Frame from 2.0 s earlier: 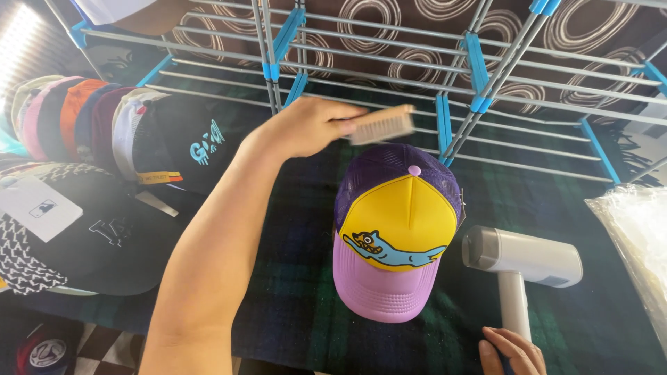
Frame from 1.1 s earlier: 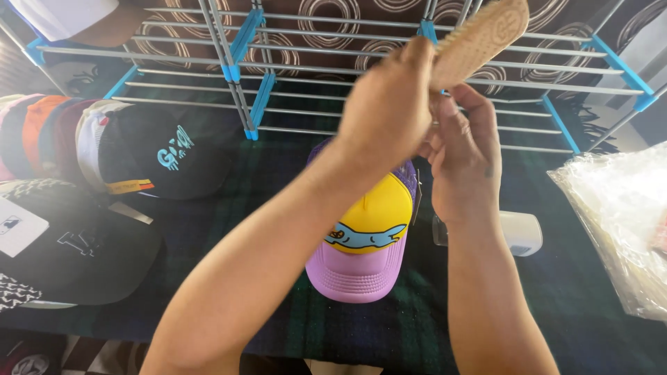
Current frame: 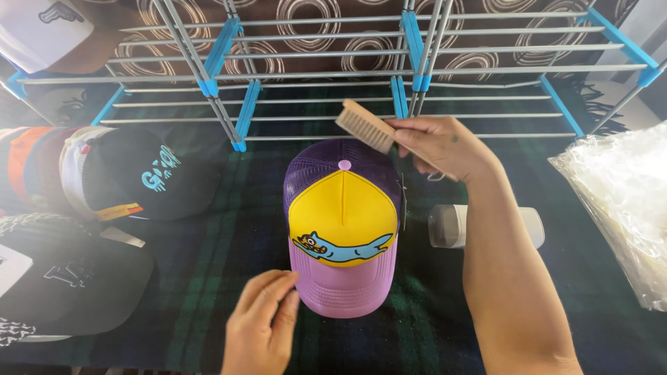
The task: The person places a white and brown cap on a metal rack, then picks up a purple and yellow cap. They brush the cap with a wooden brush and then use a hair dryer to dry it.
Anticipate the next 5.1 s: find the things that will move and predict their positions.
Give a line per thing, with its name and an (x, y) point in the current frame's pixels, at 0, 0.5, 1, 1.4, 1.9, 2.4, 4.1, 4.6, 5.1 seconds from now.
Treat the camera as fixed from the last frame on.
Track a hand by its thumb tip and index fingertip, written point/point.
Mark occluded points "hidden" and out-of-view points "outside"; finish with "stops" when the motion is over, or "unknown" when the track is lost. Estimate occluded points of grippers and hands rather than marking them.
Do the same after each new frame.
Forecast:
wooden brush: (377, 130) (397, 126) (416, 143) (453, 163) (457, 197) (431, 224) (635, 277) (594, 264) (561, 253)
white hair dryer: (461, 227) (461, 227) (461, 227) (461, 227) (461, 227) (461, 227) (479, 232) (518, 256) (149, 231)
white paper cap tag: (404, 205) (404, 205) (404, 205) (407, 189) (410, 172) (369, 165) (401, 204) stops
left hand: (295, 296)/(297, 275) (302, 318)/(305, 297) (366, 275)/(377, 260) (413, 213)/(416, 206) (390, 178)/(416, 175) (363, 164)/(388, 169) (493, 280)/(466, 255) (518, 303)/(503, 286) (197, 294)/(185, 286)
right hand: (398, 138)/(387, 127) (411, 137)/(400, 134) (437, 158)/(425, 146) (465, 179)/(465, 166) (471, 214)/(464, 198) (436, 242)/(435, 226) (651, 305)/(634, 286) outside/(625, 292) (584, 283)/(578, 258)

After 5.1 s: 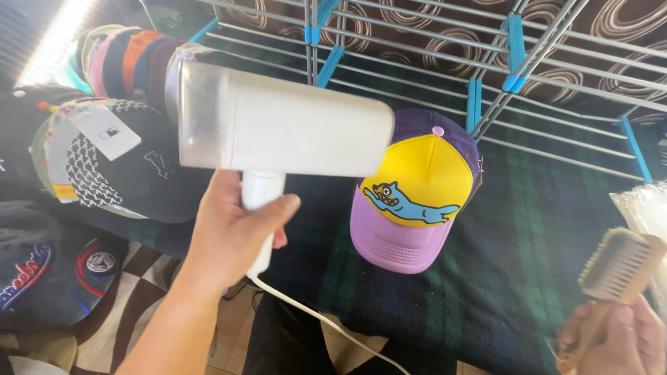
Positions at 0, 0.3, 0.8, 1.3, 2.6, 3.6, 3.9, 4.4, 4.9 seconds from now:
wooden brush: (613, 281) (562, 262) (543, 272) (538, 269) (513, 255) (507, 255) (508, 255) (509, 252) (511, 257)
white hair dryer: (281, 130) (310, 92) (405, 64) (364, 75) (307, 166) (405, 50) (358, 51) (316, 116) (305, 93)
left hand: (300, 199)/(287, 190) (308, 155)/(296, 116) (365, 115)/(376, 72) (331, 122)/(345, 87) (312, 211)/(303, 187) (377, 93)/(388, 59) (342, 91)/(348, 65) (317, 155)/(314, 141) (300, 146)/(298, 124)
right hand: (630, 313)/(629, 290) (571, 290)/(565, 267) (554, 293)/(549, 270) (549, 292)/(547, 271) (517, 266)/(512, 255) (517, 274)/(510, 258) (517, 272)/(511, 256) (519, 267)/(514, 254) (519, 273)/(512, 260)

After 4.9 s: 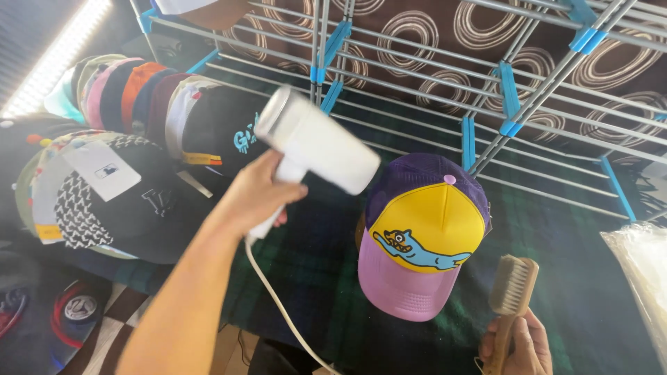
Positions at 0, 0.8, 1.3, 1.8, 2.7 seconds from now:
white hair dryer: (315, 143) (449, 96) (389, 113) (350, 142) (422, 96)
left hand: (303, 190)/(300, 165) (409, 109)/(410, 97) (362, 125)/(353, 128) (328, 157)/(331, 150) (381, 119)/(389, 97)
right hand: (521, 317)/(511, 302) (517, 324)/(501, 314) (521, 321)/(511, 313) unknown

